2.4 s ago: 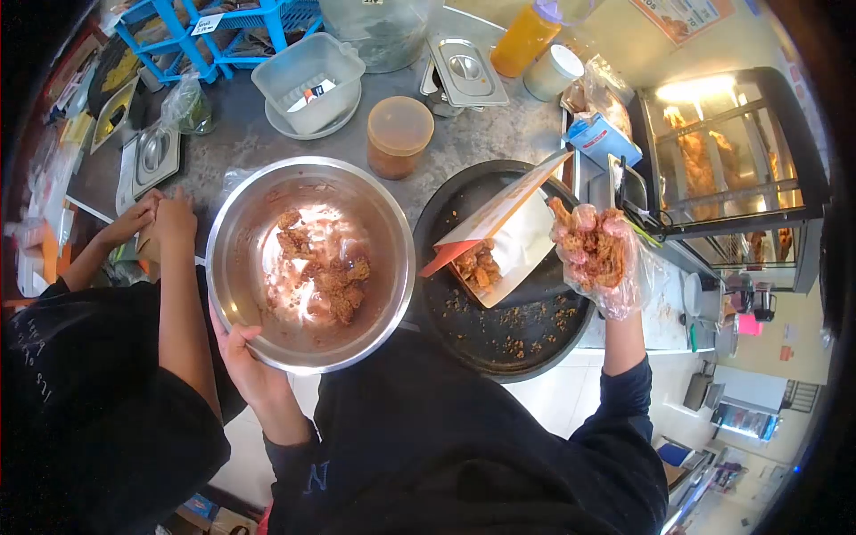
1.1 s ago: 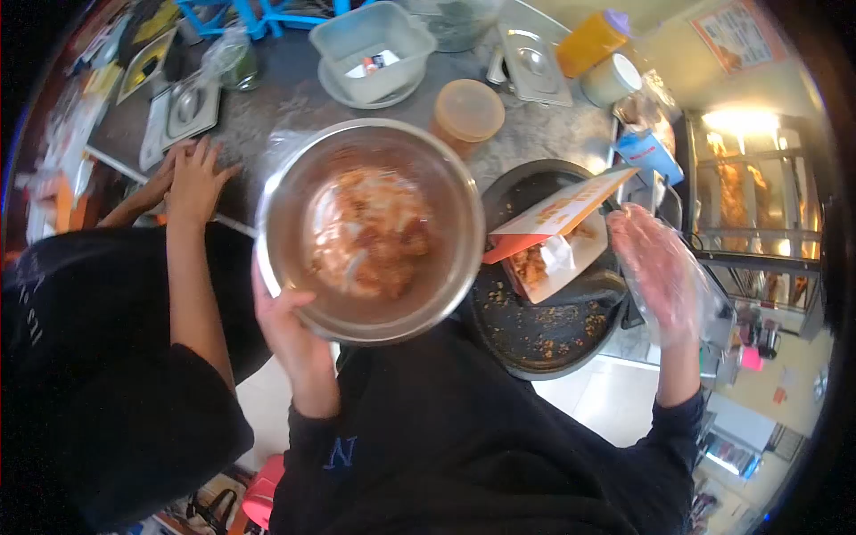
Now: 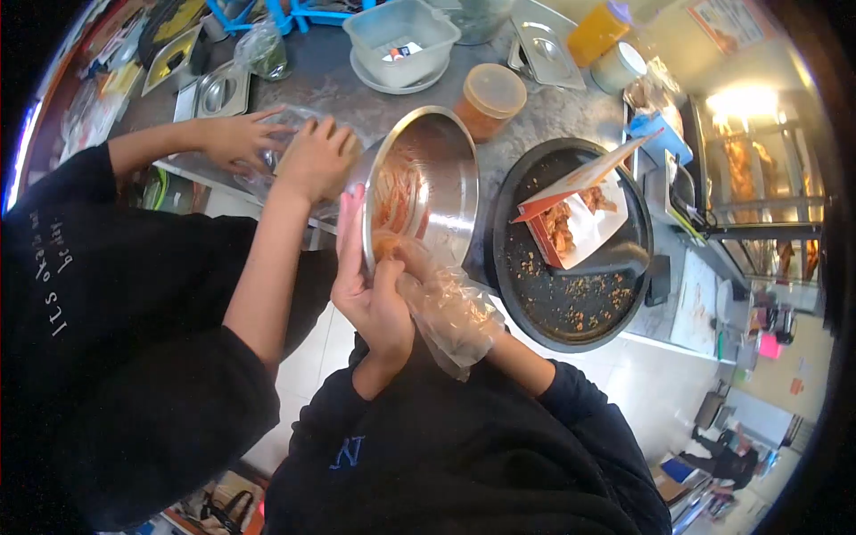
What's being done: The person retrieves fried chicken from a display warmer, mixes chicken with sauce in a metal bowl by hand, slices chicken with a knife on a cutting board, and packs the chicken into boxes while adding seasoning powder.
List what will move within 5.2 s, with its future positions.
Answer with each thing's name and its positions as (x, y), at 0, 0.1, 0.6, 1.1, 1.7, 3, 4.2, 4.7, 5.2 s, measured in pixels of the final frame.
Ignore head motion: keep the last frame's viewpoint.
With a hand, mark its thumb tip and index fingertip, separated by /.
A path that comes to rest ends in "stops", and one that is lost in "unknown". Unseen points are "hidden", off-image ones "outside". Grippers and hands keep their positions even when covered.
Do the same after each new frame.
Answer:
steel mixing bowl: (421, 198) (434, 196) (466, 225) (675, 283) (697, 265) (728, 202) (733, 222) (724, 335) (690, 438)
handful of sauced chicken pieces: (391, 249) (390, 239) (532, 241) (631, 199) hidden hidden hidden hidden hidden
left hand: (389, 259)/(356, 197) (391, 247)/(364, 198) (381, 240)/(359, 198) (409, 329)/(357, 294) (638, 266)/(615, 232) (674, 222)/(704, 189) (686, 241)/(719, 211) (712, 347)/(728, 310) (679, 422)/(686, 403)
right hand: (388, 282)/(385, 242) (392, 277)/(385, 236) (575, 224)/(525, 201) (643, 203)/(628, 188) (672, 216)/(659, 202) (615, 199)/(609, 194) (653, 215)/(646, 205) (740, 383)/(743, 355) (684, 472)/(686, 462)

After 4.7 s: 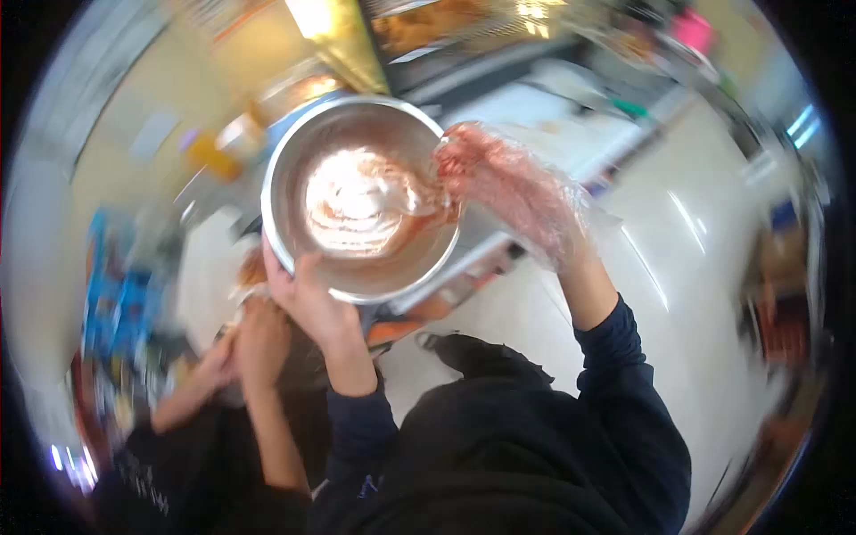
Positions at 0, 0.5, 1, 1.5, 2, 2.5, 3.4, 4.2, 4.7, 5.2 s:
steel mixing bowl: (361, 198) (675, 251) (688, 181) (613, 157) (623, 150) stops
left hand: (320, 254)/(277, 213) (663, 246)/(650, 216) (683, 171)/(671, 156) (610, 156)/(605, 153) (704, 166)/(705, 169) (750, 94)/(752, 98) (649, 25)/(647, 25) (729, 110)/(724, 113) (778, 139)/(777, 143) (774, 176)/(772, 185)
right hand: (502, 158)/(456, 135) (755, 268)/(745, 255) (771, 196)/(764, 189) (733, 195)/(727, 197) (739, 148)/(733, 150) (751, 75)/(753, 71) (710, 35)/(707, 31) (721, 62)/(720, 63) (753, 109)/(751, 111) (729, 122)/(727, 124)

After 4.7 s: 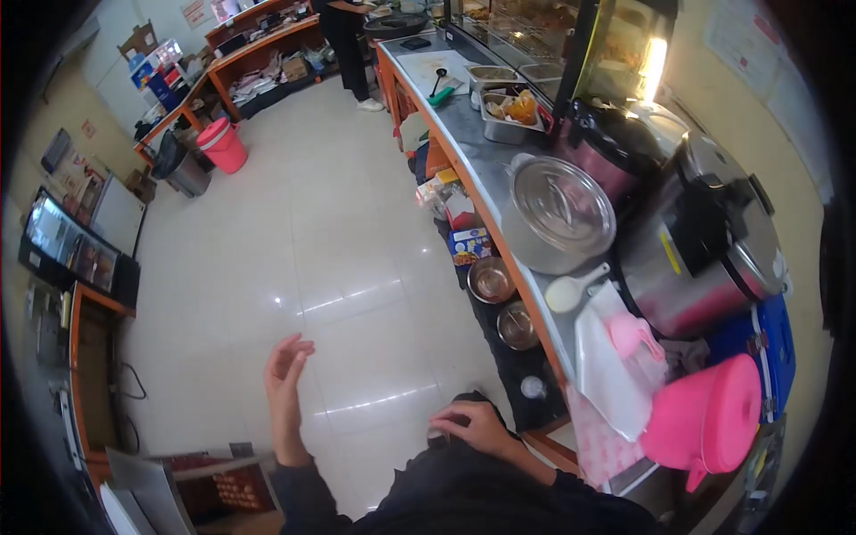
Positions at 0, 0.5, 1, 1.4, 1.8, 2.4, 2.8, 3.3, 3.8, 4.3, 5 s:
brown paper takeout box: hidden hidden hidden hidden hidden (494, 190) (487, 192) (483, 189) (376, 131) outside (416, 3)
left hand: (303, 351)/(301, 334) (293, 142)/(292, 142) (323, 60)/(324, 60) (363, 91)/(367, 92) (367, 116)/(372, 117) (474, 194)/(478, 192) (471, 191)/(468, 191) (479, 183)/(478, 183) (383, 100)/(390, 101) outside outside
right hand: (438, 422)/(436, 417) (388, 127)/(388, 128) (385, 65)/(386, 66) (393, 124)/(393, 126) (390, 140)/(388, 145) (387, 222)/(390, 222) (471, 191)/(476, 207) (476, 185)/(485, 203) (386, 150)/(392, 159) (416, 40)/(427, 43) outside

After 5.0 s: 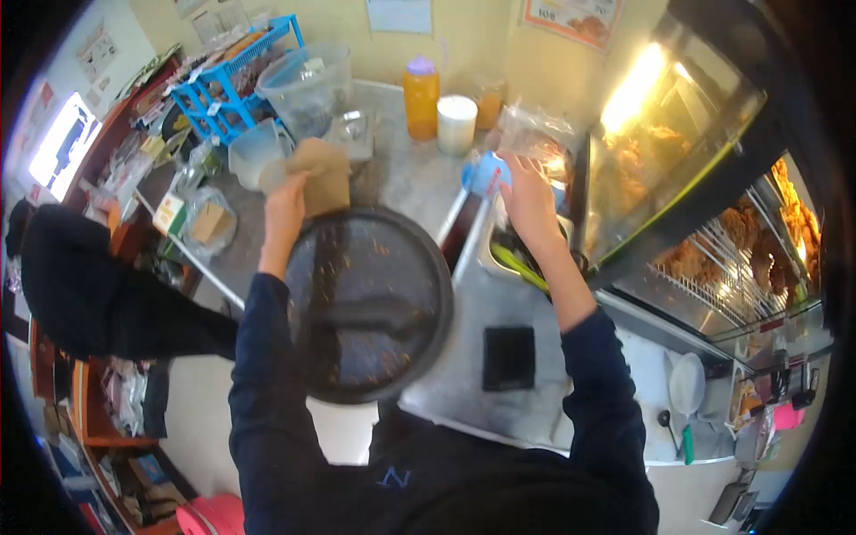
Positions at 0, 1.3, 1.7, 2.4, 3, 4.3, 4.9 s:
blue glove box: (495, 177) (473, 255) (558, 206) (675, 225) hidden hidden hidden
left hand: (298, 188)/(304, 178) (512, 293)/(445, 217) (571, 261)/(603, 195) (689, 183)/(673, 101) (772, 441)/(769, 437) (758, 429)/(764, 429) (757, 437)/(761, 442)
right hand: (508, 184)/(505, 164) (534, 300)/(538, 288) (748, 212)/(745, 215) (750, 448)/(744, 439) (747, 480)/(760, 454) (747, 448)/(761, 443) (782, 413)/(786, 395)

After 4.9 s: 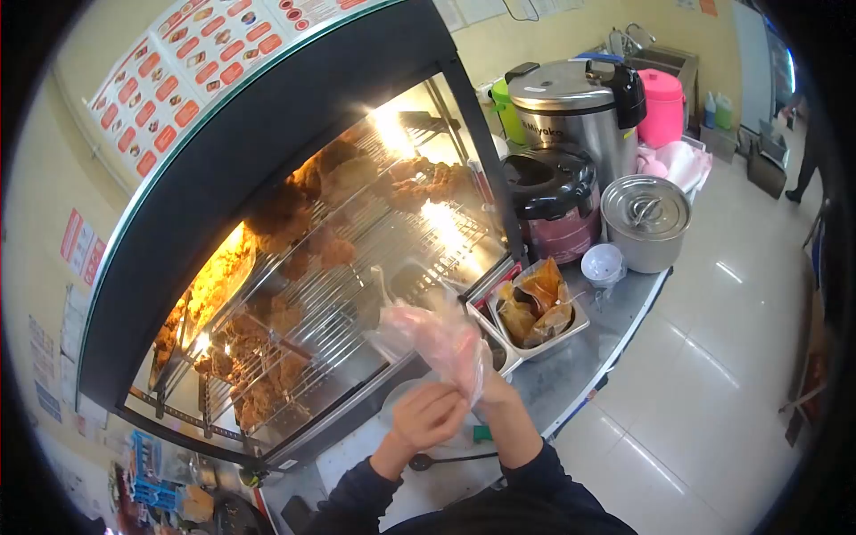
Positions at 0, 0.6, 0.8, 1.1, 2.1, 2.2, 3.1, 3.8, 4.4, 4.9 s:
sliding glass warmer door: (408, 214) (408, 214) (378, 222) (343, 263) (251, 358) (284, 399) stops
fried chicken fillet: hidden hidden hidden hidden hidden hidden hidden (408, 474) (386, 491) (386, 491)
green-handled knife: (475, 432) (475, 432) (475, 432) (475, 432) (475, 432) (475, 432) (475, 432) (475, 432) (448, 433) (375, 471)
left hand: (455, 399)/(461, 400) (321, 316)/(282, 306) (270, 331)/(229, 337) (232, 368)/(204, 376) (184, 435)/(168, 451) (196, 443)/(178, 456) outside (260, 531)/(235, 530) (375, 514)/(365, 509) (352, 521)/(343, 514)
right hand: (426, 339)/(410, 314) (473, 186)/(483, 169) (455, 178)/(473, 170) (423, 225)/(428, 208) (303, 334)/(291, 319) (373, 175)/(372, 158) (388, 116)/(391, 108) (398, 470)/(403, 462) (493, 422)/(476, 414) (409, 507)/(411, 486)

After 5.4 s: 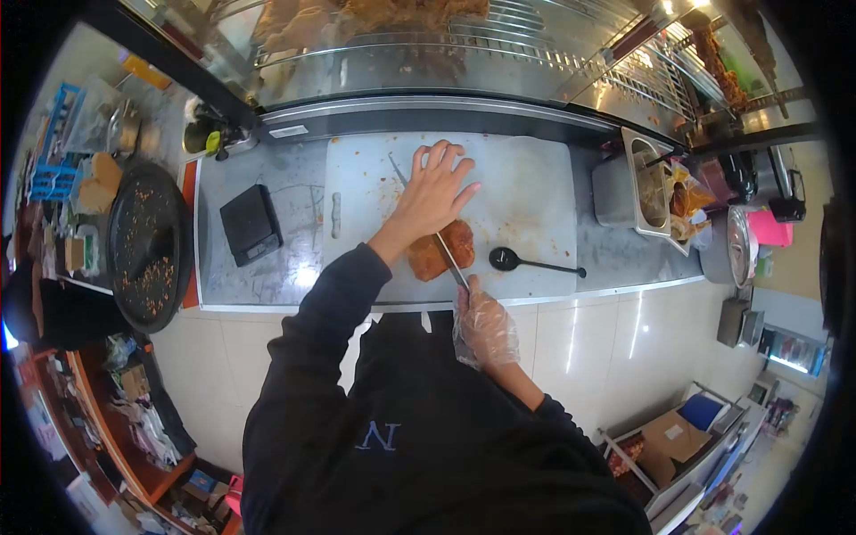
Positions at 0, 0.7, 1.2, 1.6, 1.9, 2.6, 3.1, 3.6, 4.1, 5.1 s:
green-handled knife: (439, 238) (422, 235) (401, 226) (400, 248) (386, 236) (450, 223) (451, 230) (453, 223) (463, 240) (439, 219)
left hand: (476, 186)/(471, 167) (450, 169)/(447, 153) (409, 162)/(405, 153) (416, 183)/(412, 175) (399, 166)/(397, 162) (494, 169)/(484, 170) (490, 153)/(481, 155) (484, 161)/(475, 161) (491, 167)/(484, 163) (392, 265)/(386, 253)
right hand: (463, 292)/(472, 288) (455, 282)/(463, 273) (430, 266)/(436, 259) (434, 296)/(442, 290) (417, 273)/(425, 264) (460, 276)/(466, 276) (461, 275)/(469, 264) (459, 275)/(463, 272) (463, 280)/(472, 272) (457, 267)/(465, 244)

